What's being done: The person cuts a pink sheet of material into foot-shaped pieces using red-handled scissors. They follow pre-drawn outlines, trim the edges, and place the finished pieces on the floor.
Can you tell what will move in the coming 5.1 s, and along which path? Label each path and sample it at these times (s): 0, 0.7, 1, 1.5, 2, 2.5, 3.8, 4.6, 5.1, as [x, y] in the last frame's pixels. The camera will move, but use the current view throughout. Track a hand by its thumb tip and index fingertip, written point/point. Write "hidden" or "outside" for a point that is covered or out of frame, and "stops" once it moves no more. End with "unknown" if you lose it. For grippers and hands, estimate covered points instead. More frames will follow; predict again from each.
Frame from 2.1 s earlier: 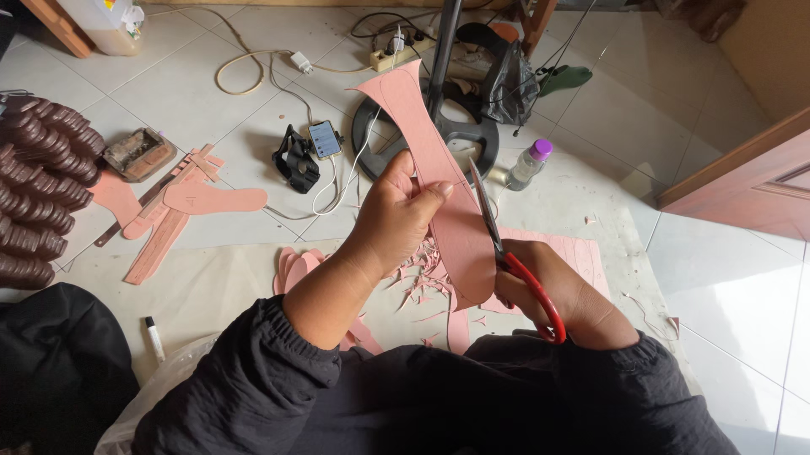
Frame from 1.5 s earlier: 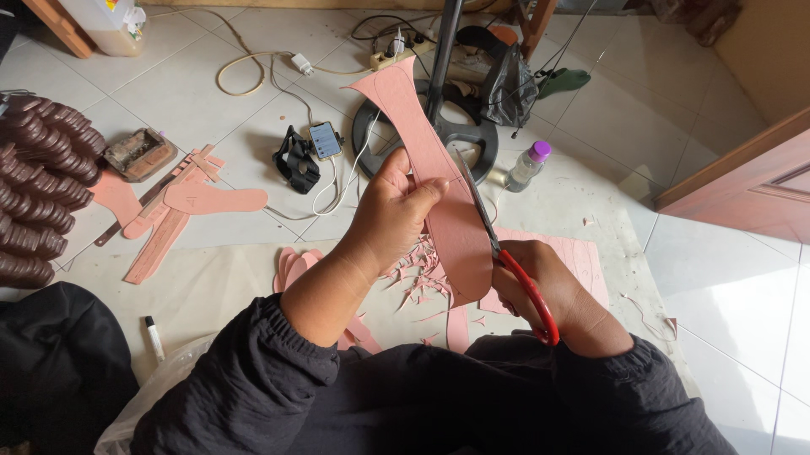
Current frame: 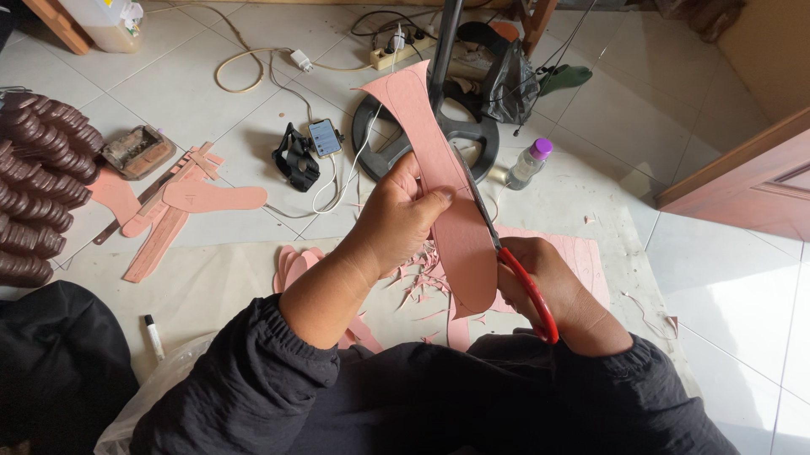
pink foot-shaped sheet piece: [445, 186] [452, 201] [451, 206] [451, 202] [452, 211] [469, 232] [486, 251] [486, 255] [483, 259]
left hand: [451, 192]/[456, 171] [453, 202]/[463, 178] [454, 208]/[461, 192] [451, 201]/[464, 177] [435, 185]/[449, 186] [453, 198]/[459, 191] [466, 212]/[462, 206] [465, 211]/[472, 204] [465, 220]/[463, 215]
right hand: [492, 268]/[492, 281] [484, 269]/[486, 281] [490, 272]/[501, 292] [484, 261]/[492, 286] [491, 270]/[499, 288] [489, 290]/[485, 284] [489, 304]/[489, 288] [490, 308]/[493, 293] [503, 292]/[496, 286]

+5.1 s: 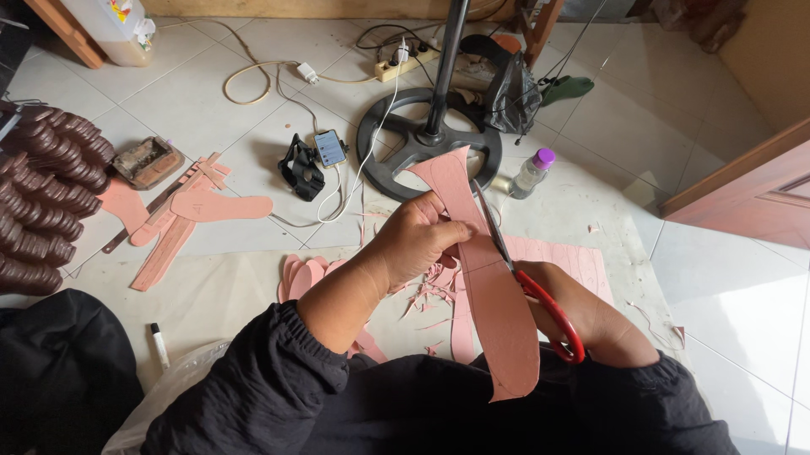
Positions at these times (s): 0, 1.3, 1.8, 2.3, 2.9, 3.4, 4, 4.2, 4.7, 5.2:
red-handled scissors: [513, 268] [501, 253] [505, 252] [500, 239] [501, 241] [517, 252] [528, 228] [541, 226] [508, 256] [508, 260]
pink foot-shaped sheet piece: [486, 268] [484, 268] [491, 274] [494, 277] [494, 279] [491, 275] [472, 317] [481, 315] [500, 307] [501, 313]
left hand: [468, 230]/[467, 225] [466, 226]/[472, 220] [475, 228]/[482, 224] [480, 231]/[487, 227] [479, 231]/[485, 228] [477, 229]/[481, 209] [481, 233]/[492, 222] [467, 214]/[482, 202] [469, 211]/[478, 193] [471, 215]/[479, 204]
right hand: [506, 301]/[499, 295] [489, 309]/[490, 294] [490, 302]/[491, 290] [491, 297]/[492, 288] [488, 286]/[490, 286] [495, 270]/[495, 270] [498, 250]/[491, 260] [508, 246]/[500, 255] [474, 304]/[470, 279] [485, 312]/[489, 281]

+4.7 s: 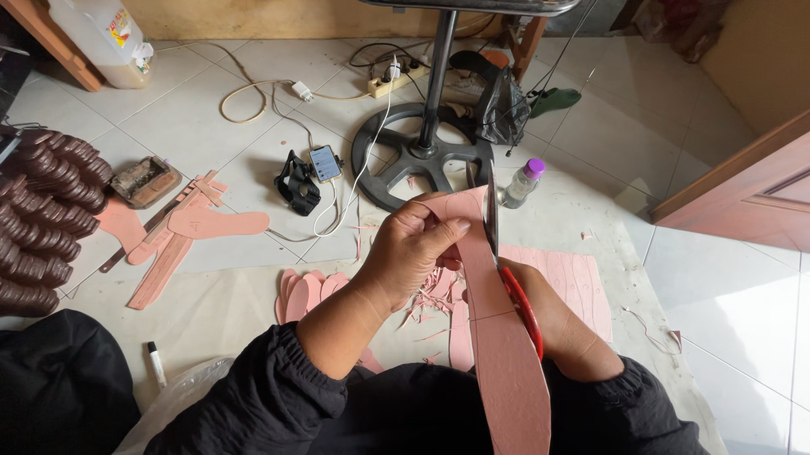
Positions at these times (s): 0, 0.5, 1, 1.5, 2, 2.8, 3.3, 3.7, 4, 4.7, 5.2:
pink foot-shaped sheet piece: [495, 316] [496, 322] [500, 320] [499, 319] [503, 319] [498, 337] [477, 343] [461, 330] [436, 324] [444, 338] [420, 338]
left hand: [461, 222]/[469, 204] [463, 226]/[471, 215] [468, 224]/[472, 220] [468, 224]/[470, 220] [467, 222]/[468, 221] [477, 237]/[487, 229] [469, 244]/[480, 237] [464, 233]/[476, 224] [454, 224]/[477, 216] [469, 229]/[488, 225] [461, 237]/[476, 236]
right hand: [469, 314]/[465, 289] [481, 321]/[484, 290] [480, 311]/[476, 288] [474, 311]/[472, 292] [487, 318]/[496, 301] [475, 295]/[475, 278] [497, 292]/[506, 306] [485, 278]/[500, 287] [484, 278]/[494, 283] [490, 283]/[500, 282] [495, 290]/[506, 294]

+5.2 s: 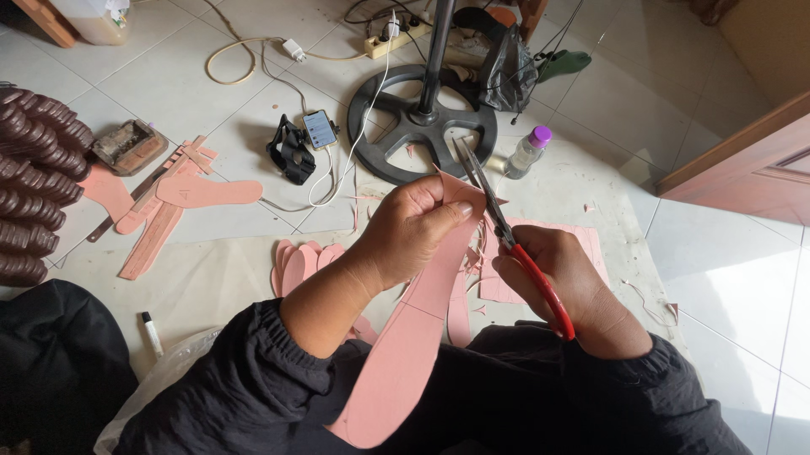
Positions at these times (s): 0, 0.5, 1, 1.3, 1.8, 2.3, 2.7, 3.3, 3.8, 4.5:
red-handled scissors: [509, 241] [508, 243] [554, 197] [518, 208] [579, 182] [559, 193] [491, 217] [493, 217] [498, 224] [498, 231]
pink foot-shaped sheet piece: [420, 311] [403, 303] [402, 300] [474, 247] [448, 140] [371, 120] [354, 155] [352, 182] [348, 185] [341, 176]
left hand: [465, 206]/[481, 205] [463, 210]/[476, 210] [491, 224]/[494, 229] [492, 248]/[483, 241] [486, 222]/[457, 223] [464, 184]/[473, 179] [462, 169]/[470, 166] [466, 176]/[479, 172] [469, 180]/[481, 173] [461, 183]/[474, 180]
right hand: [498, 262]/[509, 267] [506, 267]/[516, 277] [524, 204]/[520, 229] [486, 244]/[491, 232] [543, 183]/[538, 189] [518, 203]/[511, 201] [466, 239]/[464, 237] [470, 236]/[469, 238] [480, 245]/[482, 249] [480, 251]/[482, 257]

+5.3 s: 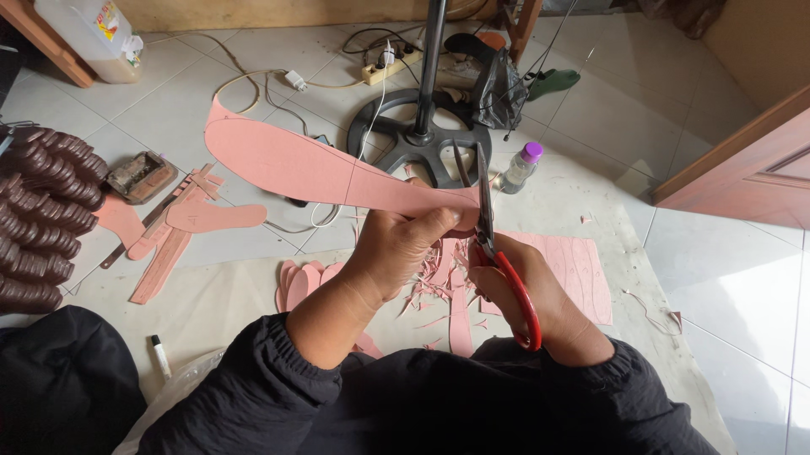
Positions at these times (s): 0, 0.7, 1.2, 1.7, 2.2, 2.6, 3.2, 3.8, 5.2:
pink foot-shaped sheet piece: [342, 178] [343, 169] [347, 158] [379, 109] [401, 114] [401, 111] [407, 114] [410, 118] [416, 129]
left hand: [451, 213]/[460, 208] [448, 221]/[460, 212] [443, 224]/[464, 216] [451, 187]/[462, 188] [462, 204]/[475, 207] [457, 206]/[469, 209] [455, 210]/[466, 216] [457, 212]/[469, 217] [448, 198]/[461, 201]
right hand: [476, 274]/[481, 275] [488, 278]/[491, 282] [493, 286]/[506, 293] [480, 257]/[482, 268] [483, 272]/[486, 275] [486, 274]/[491, 279] [488, 279]/[494, 287] [486, 278]/[492, 287] [482, 279]/[486, 289]

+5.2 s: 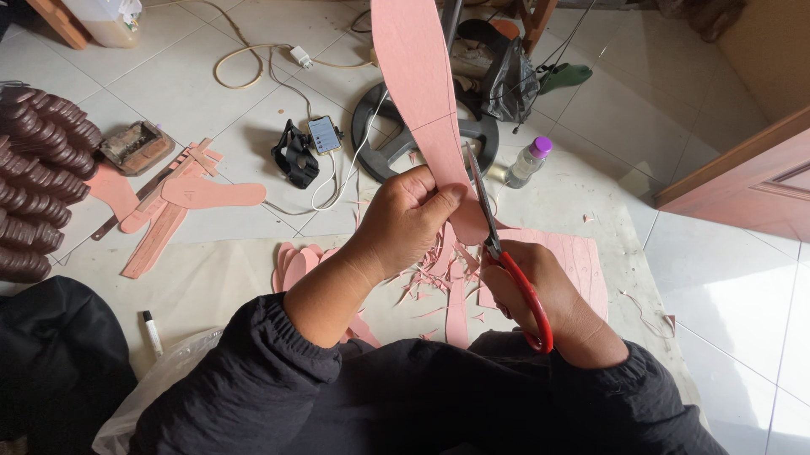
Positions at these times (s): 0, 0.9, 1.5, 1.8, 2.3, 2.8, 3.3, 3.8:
red-handled scissors: [497, 250] [499, 250] [508, 232] [501, 233] [515, 226] [506, 235] [500, 249] [503, 256]
pink foot-shaped sheet piece: [432, 114] [440, 123] [448, 143] [444, 174] [468, 252] [474, 271] [473, 291] [476, 307]
left hand: [460, 189]/[472, 192] [469, 196]/[478, 205] [454, 190]/[471, 192] [433, 160]/[446, 170] [465, 202]/[477, 203] [450, 181]/[457, 185] [468, 194]/[475, 197] [471, 207]/[484, 206]
right hand: [487, 273]/[490, 283] [487, 269]/[484, 281] [479, 250]/[478, 250] [478, 256]/[479, 262] [483, 241]/[474, 251] [478, 253]/[476, 252] [478, 275]/[474, 262] [484, 279]/[477, 256]

